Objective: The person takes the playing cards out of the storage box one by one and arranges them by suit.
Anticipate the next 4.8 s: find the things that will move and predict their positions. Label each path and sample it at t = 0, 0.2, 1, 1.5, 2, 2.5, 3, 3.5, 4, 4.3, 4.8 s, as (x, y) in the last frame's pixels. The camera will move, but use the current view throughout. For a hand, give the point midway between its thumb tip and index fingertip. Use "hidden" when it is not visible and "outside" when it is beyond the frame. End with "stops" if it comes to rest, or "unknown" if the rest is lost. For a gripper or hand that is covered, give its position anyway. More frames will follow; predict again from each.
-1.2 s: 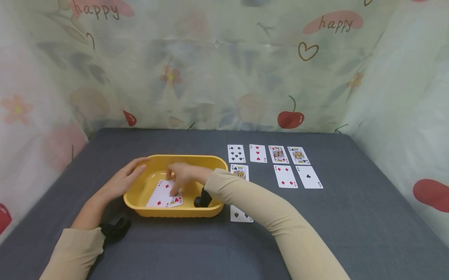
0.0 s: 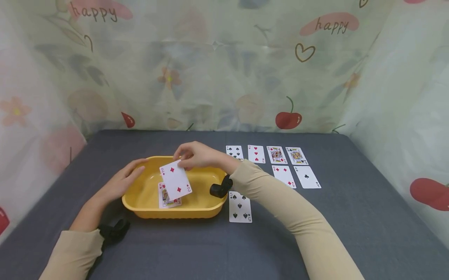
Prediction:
two of diamonds playing card: (175, 180) (180, 178) (201, 171) (221, 169) (249, 172) (274, 184) (290, 198) (292, 205) (290, 210) stops
right hand: (179, 163) (184, 161) (207, 155) (227, 153) (253, 155) (278, 168) (292, 181) (294, 189) (291, 181) (270, 172) (224, 166)

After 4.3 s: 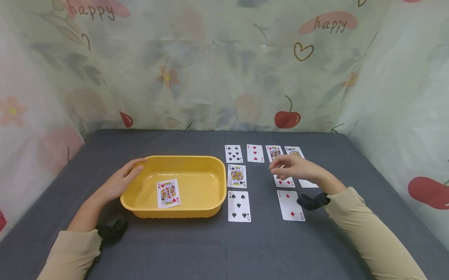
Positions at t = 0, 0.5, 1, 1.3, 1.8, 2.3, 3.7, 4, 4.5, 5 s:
king of hearts playing card: (168, 193) (168, 193) (168, 193) (168, 193) (168, 193) (169, 194) (192, 171) (198, 170) (214, 165) (242, 160)
right hand: (269, 171) (223, 165) (188, 166) (174, 169) (169, 180) (172, 189) (195, 154) (201, 153) (218, 148) (246, 145)

